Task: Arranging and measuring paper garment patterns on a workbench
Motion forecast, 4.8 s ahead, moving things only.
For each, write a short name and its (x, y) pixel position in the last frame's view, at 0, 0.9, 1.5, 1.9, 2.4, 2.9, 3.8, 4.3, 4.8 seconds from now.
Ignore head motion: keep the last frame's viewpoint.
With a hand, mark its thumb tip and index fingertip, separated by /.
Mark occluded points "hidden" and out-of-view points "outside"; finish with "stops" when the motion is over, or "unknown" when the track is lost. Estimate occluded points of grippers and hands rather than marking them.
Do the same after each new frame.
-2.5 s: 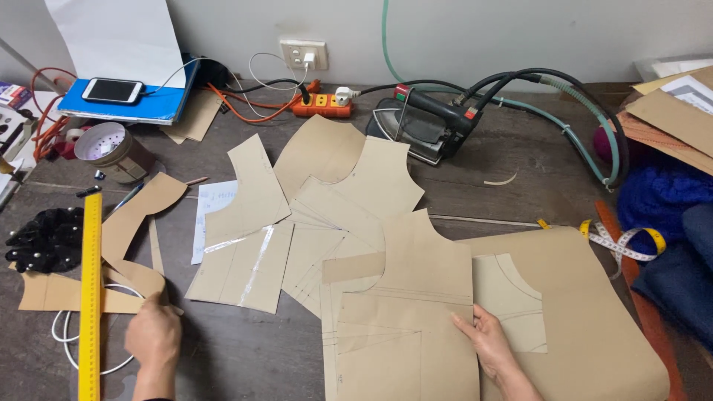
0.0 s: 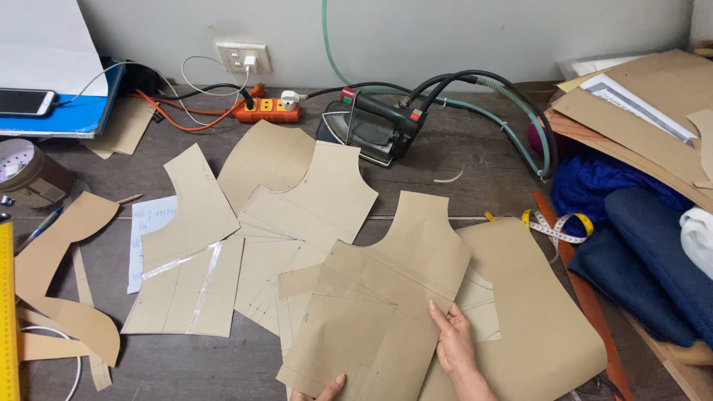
left hand: (343, 377)/(317, 361) (337, 373)/(311, 361) (336, 368)/(316, 360) (336, 366)/(315, 381) (328, 357)/(317, 371) (330, 359)/(317, 373) (329, 357)/(318, 363) stops

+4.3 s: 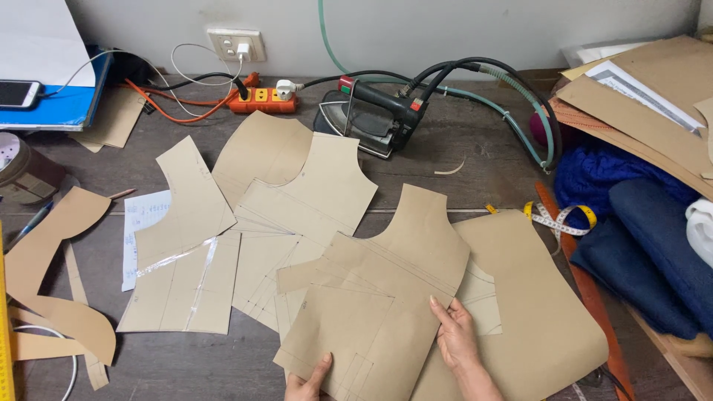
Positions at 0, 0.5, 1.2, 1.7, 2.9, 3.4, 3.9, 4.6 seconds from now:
tan bodice pattern piece: (377, 296) (377, 296) (377, 296) (386, 308) (319, 349) stops
cream bodice pattern with drawn darts: (297, 219) (297, 219) (297, 219) (297, 219) (295, 172) (447, 298) (423, 300) (417, 299)
left hand: (330, 354)/(318, 361) (330, 354)/(322, 357) (335, 356)/(321, 352) (337, 359)/(320, 356) (244, 146)/(243, 142) (383, 226)/(372, 228) (415, 325)/(393, 287) (408, 314)/(388, 277)
right hand: (432, 300)/(440, 302) (432, 300)/(435, 293) (433, 300)/(439, 300) (439, 305)/(440, 292) (465, 361)/(483, 382) (485, 338)/(516, 371) (457, 316)/(462, 304) (450, 312)/(457, 300)

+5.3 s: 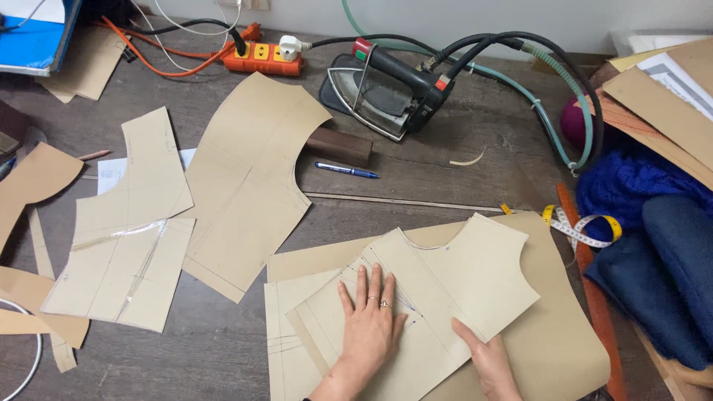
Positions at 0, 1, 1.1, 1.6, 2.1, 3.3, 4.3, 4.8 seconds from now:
tan bodice pattern piece: (308, 342) (321, 355) (320, 354) (319, 351) (317, 356) hidden hidden hidden
cream bodice pattern with drawn darts: (419, 301) (422, 309) (421, 308) (420, 307) (418, 310) (417, 313) (398, 317) (319, 319)
left hand: (407, 316)/(390, 277) (626, 133)/(626, 97) (545, 126)/(548, 98) unknown
right hand: (455, 321)/(464, 306) (459, 319)/(466, 304) (457, 318)/(464, 305) (457, 316)/(464, 303) (458, 320)/(471, 307) (456, 324)/(470, 312) (463, 327)/(464, 318) (477, 324)/(470, 323)

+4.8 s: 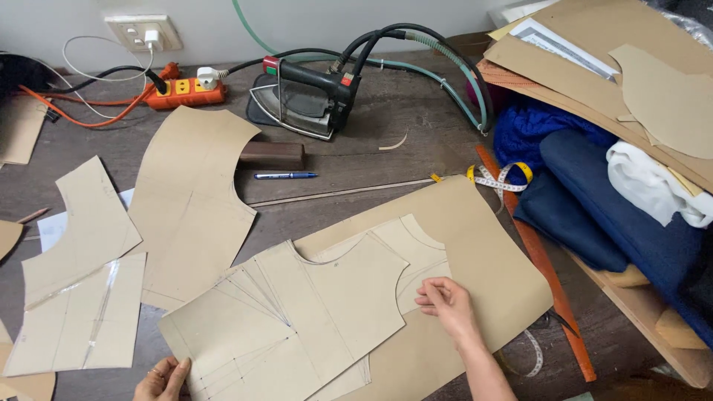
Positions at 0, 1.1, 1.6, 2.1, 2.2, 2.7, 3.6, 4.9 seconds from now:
right hand: (426, 285)/(422, 286) (410, 298)/(411, 282) (405, 299)/(411, 275) (406, 319)/(408, 311) (402, 324)/(404, 314) (394, 312)/(401, 306) (381, 303)/(400, 314) (382, 305)/(404, 316)

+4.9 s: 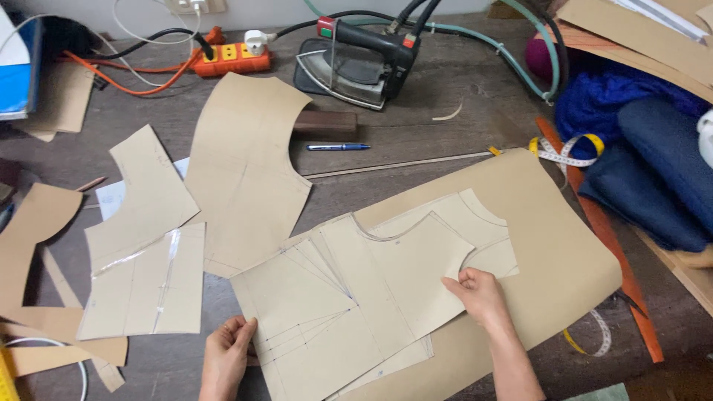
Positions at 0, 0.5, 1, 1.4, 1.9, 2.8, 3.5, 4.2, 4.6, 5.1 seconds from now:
cream bodice pattern with drawn darts: (355, 299) (348, 300) (343, 297) (342, 295) (338, 294) (339, 297) (352, 304) (364, 310) stops
left hand: (252, 321)/(255, 334) (241, 299)/(242, 303) (240, 285)/(236, 288) (240, 284)/(236, 289) (237, 282)/(235, 288) (238, 281)/(234, 294) (265, 310)/(258, 288) (307, 368)/(277, 287) stops

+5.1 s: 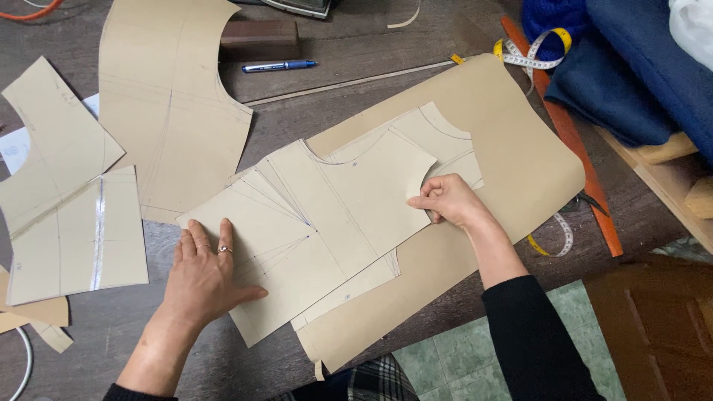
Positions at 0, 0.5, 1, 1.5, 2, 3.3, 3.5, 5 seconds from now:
cream bodice pattern with drawn darts: (312, 227) (300, 225) (287, 205) (289, 163) stops
large brown paper sheet: (492, 189) (492, 189) (492, 189) (492, 189) (492, 189) (481, 193) (482, 200) (379, 167)
left hand: (267, 299)/(222, 222) (266, 297)/(236, 217) (264, 297)/(253, 209) (258, 296)/(258, 203) stops
right hand: (410, 205)/(420, 202) (410, 205)/(423, 203) (409, 204)/(423, 201) (273, 218)/(266, 186) (360, 176)/(377, 139) (544, 160)/(578, 150) (568, 170)/(597, 170) (366, 247)/(342, 229)

